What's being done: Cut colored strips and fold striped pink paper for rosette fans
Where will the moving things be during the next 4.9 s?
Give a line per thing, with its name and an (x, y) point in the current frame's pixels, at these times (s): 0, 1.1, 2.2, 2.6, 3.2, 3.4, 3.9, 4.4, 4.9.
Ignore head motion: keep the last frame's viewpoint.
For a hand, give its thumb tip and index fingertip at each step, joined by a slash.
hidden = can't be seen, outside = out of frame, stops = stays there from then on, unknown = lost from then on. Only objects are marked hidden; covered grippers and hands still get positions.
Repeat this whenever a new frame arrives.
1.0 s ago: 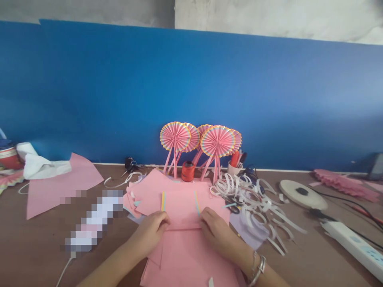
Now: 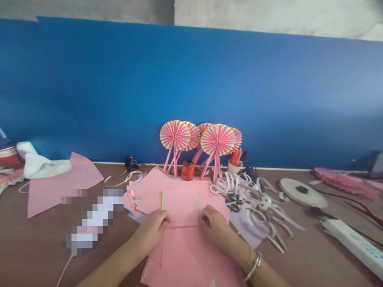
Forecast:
pleated pink paper with striped edges: (181, 210) (181, 208) (171, 206) (180, 215) stops
left hand: (166, 222)/(169, 226) (164, 224)/(166, 233) (163, 211)/(171, 203) (181, 223)/(186, 220) (170, 230)/(171, 241) (167, 226)/(169, 234) (164, 223)/(170, 228) (163, 221)/(168, 227) (164, 224)/(175, 224)
right hand: (206, 220)/(205, 225) (208, 225)/(200, 231) (200, 232)/(191, 223) (197, 225)/(193, 226) (210, 231)/(202, 232) (208, 226)/(201, 228) (204, 221)/(200, 225) (205, 221)/(204, 225) (205, 221)/(200, 223)

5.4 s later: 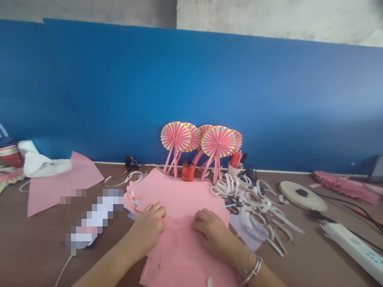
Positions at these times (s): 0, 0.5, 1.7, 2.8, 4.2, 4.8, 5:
pleated pink paper with striped edges: (181, 215) (183, 207) (178, 208) (183, 213) stops
left hand: (158, 224)/(160, 237) (166, 228)/(174, 234) (164, 213)/(172, 207) (168, 223)/(172, 227) (167, 218)/(171, 222) (164, 219)/(171, 223) (170, 221)/(181, 218)
right hand: (203, 230)/(194, 235) (203, 214)/(196, 214) (199, 235)/(190, 226) (206, 222)/(202, 229) (205, 218)/(204, 222) (205, 218)/(201, 219) (201, 220)/(192, 218)

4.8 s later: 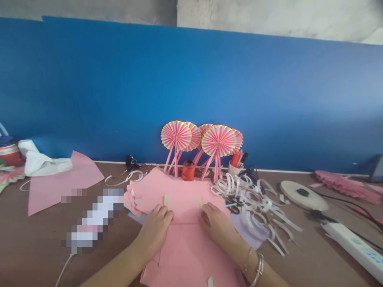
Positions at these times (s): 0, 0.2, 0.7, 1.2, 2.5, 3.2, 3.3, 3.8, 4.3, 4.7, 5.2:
pleated pink paper with striped edges: (184, 210) (184, 210) (184, 209) (180, 199) (184, 216) (184, 215) (184, 214) (184, 214) (184, 214) (183, 214) (179, 205)
left hand: (165, 219)/(171, 223) (171, 221)/(181, 218) (157, 214)/(169, 215) (182, 218)/(185, 222) (170, 224)/(175, 232) (170, 217)/(174, 223) (170, 217)/(174, 222) (169, 218)/(174, 223) (175, 225)/(186, 222) (160, 218)/(167, 227) (177, 218)/(181, 215)
right hand: (206, 217)/(202, 218) (202, 219)/(192, 217) (206, 225)/(197, 226) (195, 227)/(185, 222) (207, 225)/(202, 230) (205, 218)/(203, 223) (204, 218)/(204, 223) (204, 219)/(204, 224) (200, 223)/(189, 223) (207, 226)/(198, 229) (201, 220)/(192, 217)

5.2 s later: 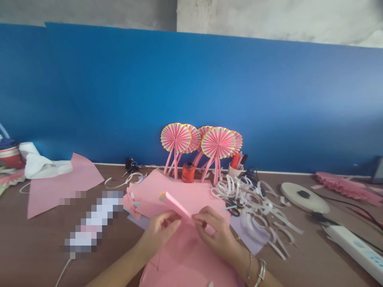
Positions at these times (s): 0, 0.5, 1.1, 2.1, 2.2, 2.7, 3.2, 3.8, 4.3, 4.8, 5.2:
pleated pink paper with striped edges: (178, 207) (178, 213) (181, 220) (181, 219) (181, 219) (181, 219) (181, 219) (181, 218) (179, 204) (180, 208) (184, 223)
left hand: (176, 221)/(180, 218) (167, 216)/(178, 205) (166, 229)/(172, 233) (165, 222)/(172, 227) (165, 222)/(172, 226) (164, 221)/(172, 226) (167, 224)/(177, 224) (155, 216)/(164, 224) (180, 223)/(184, 219) (168, 216)/(178, 207) (178, 227)/(182, 226)
right hand: (200, 223)/(192, 219) (197, 230)/(189, 221) (203, 228)/(198, 231) (204, 221)/(202, 228) (204, 221)/(202, 227) (205, 223)/(203, 227) (204, 223)/(197, 222) (207, 229)/(195, 230) (197, 229)/(187, 225) (198, 229)/(191, 218) (197, 228)/(193, 229)

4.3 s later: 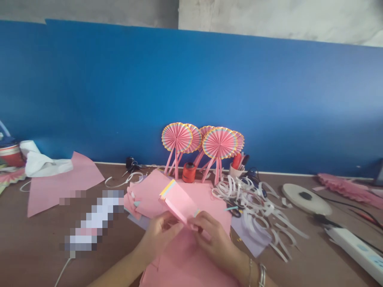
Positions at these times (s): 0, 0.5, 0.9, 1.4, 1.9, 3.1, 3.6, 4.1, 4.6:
pleated pink paper with striped edges: (180, 204) (181, 209) (185, 223) (185, 223) (185, 222) (185, 221) (185, 221) (185, 220) (182, 204)
left hand: (181, 223)/(185, 220) (169, 216)/(179, 207) (179, 227)/(182, 226) (172, 225)/(175, 233) (171, 221)/(178, 225) (169, 219)/(173, 225) (168, 220)/(174, 223) (171, 224)/(178, 229) (158, 217)/(166, 221)
right hand: (198, 229)/(188, 226) (199, 230)/(192, 218) (198, 229)/(194, 229) (204, 226)/(202, 235) (206, 222)/(204, 229) (204, 220)/(203, 224) (204, 220)/(202, 223) (204, 227)/(196, 231) (205, 220)/(195, 218)

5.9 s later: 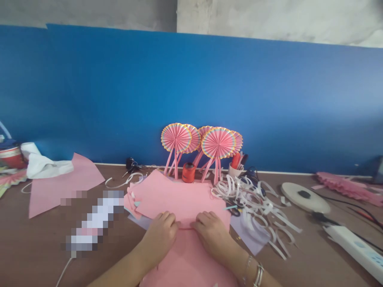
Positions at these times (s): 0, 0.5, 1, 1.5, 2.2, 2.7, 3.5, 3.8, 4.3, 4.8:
pleated pink paper with striped edges: (185, 225) (185, 224) (185, 222) (185, 222) (185, 221) (183, 202) (177, 208) (183, 220) stops
left hand: (174, 228)/(176, 232) (170, 222)/(174, 227) (170, 219)/(174, 225) (168, 220)/(174, 225) (169, 223)/(172, 229) (157, 215)/(165, 220) (168, 214)/(175, 210) (177, 224)/(181, 222) (175, 226)/(177, 232) (166, 227)/(168, 233)
right hand: (198, 228)/(194, 230) (206, 227)/(197, 228) (206, 221)/(204, 226) (205, 222)/(202, 224) (204, 226)/(196, 230) (205, 217)/(197, 215) (198, 234)/(187, 229) (195, 227)/(184, 219) (198, 227)/(193, 229) (205, 230)/(196, 230)

